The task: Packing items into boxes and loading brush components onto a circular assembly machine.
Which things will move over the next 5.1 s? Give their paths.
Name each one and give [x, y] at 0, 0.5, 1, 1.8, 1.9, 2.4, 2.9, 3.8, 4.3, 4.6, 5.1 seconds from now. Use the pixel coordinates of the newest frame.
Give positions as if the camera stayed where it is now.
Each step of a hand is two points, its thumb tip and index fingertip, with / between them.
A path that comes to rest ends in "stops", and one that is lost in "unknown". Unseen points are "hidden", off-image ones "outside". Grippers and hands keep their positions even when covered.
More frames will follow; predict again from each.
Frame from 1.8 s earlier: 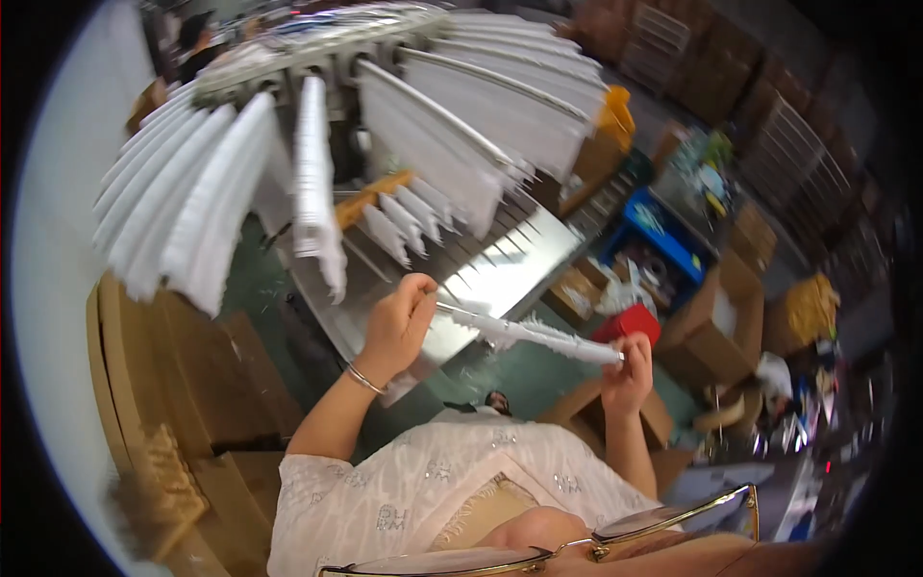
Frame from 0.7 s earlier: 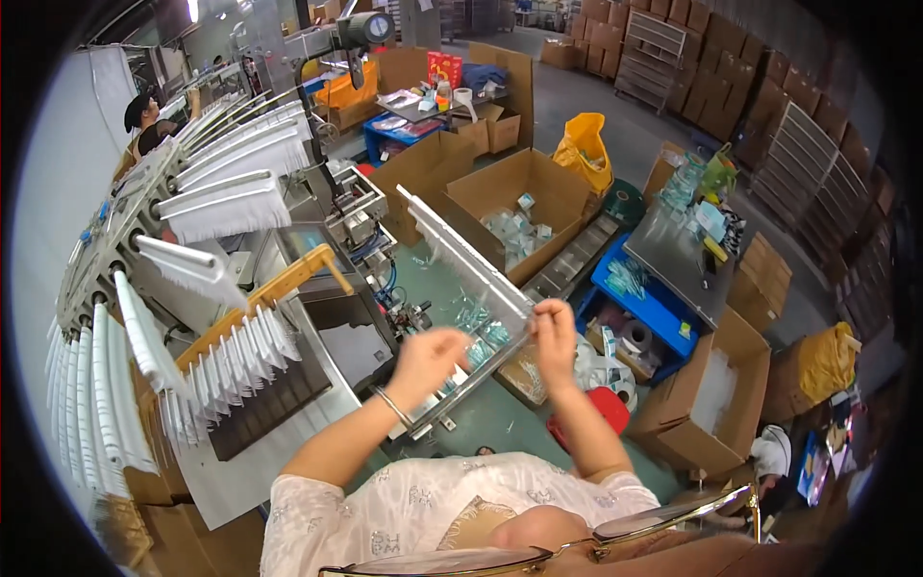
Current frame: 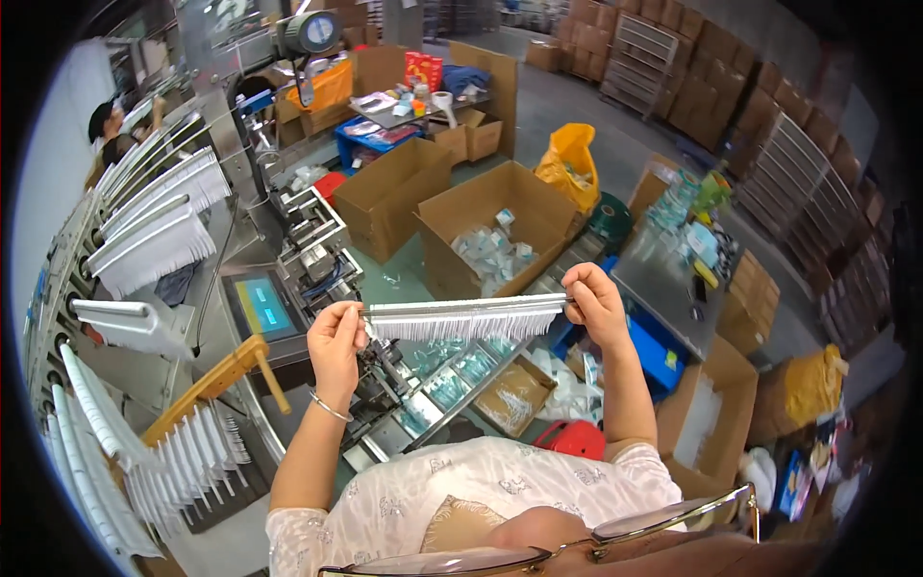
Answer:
row of white brush components: [464, 319] [446, 227] [414, 224] [286, 119] [274, 124] [171, 176] [173, 179] [165, 178] stops
thin metal rod: [464, 306] [436, 219] [407, 219] [280, 115] [268, 116] [168, 165] [169, 168] [185, 158] [302, 119] [316, 269] [307, 307]
left hand: [350, 309]/[360, 308] [350, 257]/[353, 255] [330, 261]/[332, 264] [211, 152]/[207, 131] [197, 157]/[194, 134] [329, 265]/[324, 248] [344, 363]/[343, 354] [347, 385]/[346, 379] [354, 378]/[350, 370] [325, 332]/[299, 305] [331, 380]/[304, 357]
right hand: [577, 282]/[572, 280] [507, 181]/[505, 180] [474, 174]/[470, 171] [364, 88]/[353, 93] [352, 83]/[340, 89] [233, 110]/[228, 120] [236, 103]/[232, 126] [257, 94]/[250, 117] [378, 82]/[374, 96] [322, 189]/[331, 209] [216, 153]/[214, 155]

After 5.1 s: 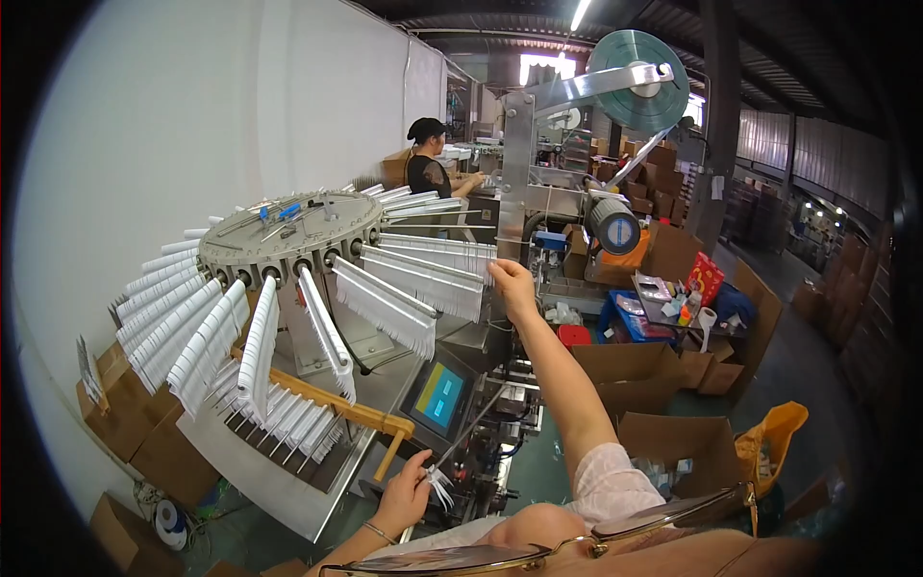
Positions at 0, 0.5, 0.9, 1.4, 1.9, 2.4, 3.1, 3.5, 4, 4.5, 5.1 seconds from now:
thin metal rod: [467, 430] [466, 428] [467, 430] [467, 434] [469, 441] [430, 504] hidden hidden hidden hidden hidden
left hand: [430, 482]/[430, 454] [428, 480]/[428, 454] [428, 483]/[430, 457] [430, 486]/[430, 461] [429, 490]/[429, 464] [383, 524]/[390, 498] [293, 423]/[294, 406] [275, 451]/[265, 426] [298, 482]/[285, 462] [356, 508]/[355, 491] [383, 525]/[389, 514]
right hand: [493, 264]/[491, 263] [490, 264]/[489, 264] [493, 262]/[490, 262] [494, 262]/[492, 261] [504, 279]/[508, 270] [488, 465]/[468, 474] [428, 571]/[419, 573] outside outside [508, 559]/[513, 557] [455, 343]/[460, 340]

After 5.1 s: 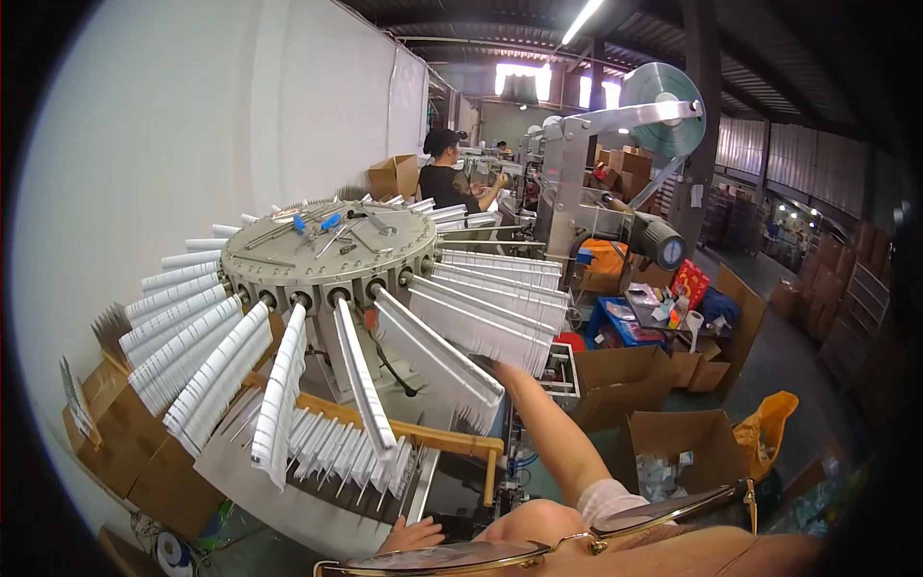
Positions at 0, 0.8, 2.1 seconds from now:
left hand: [435, 546]/[438, 534] [428, 550]/[432, 542] [411, 552]/[417, 543]
right hand: [495, 356]/[497, 352] [482, 340]/[482, 335] [536, 458]/[534, 460]

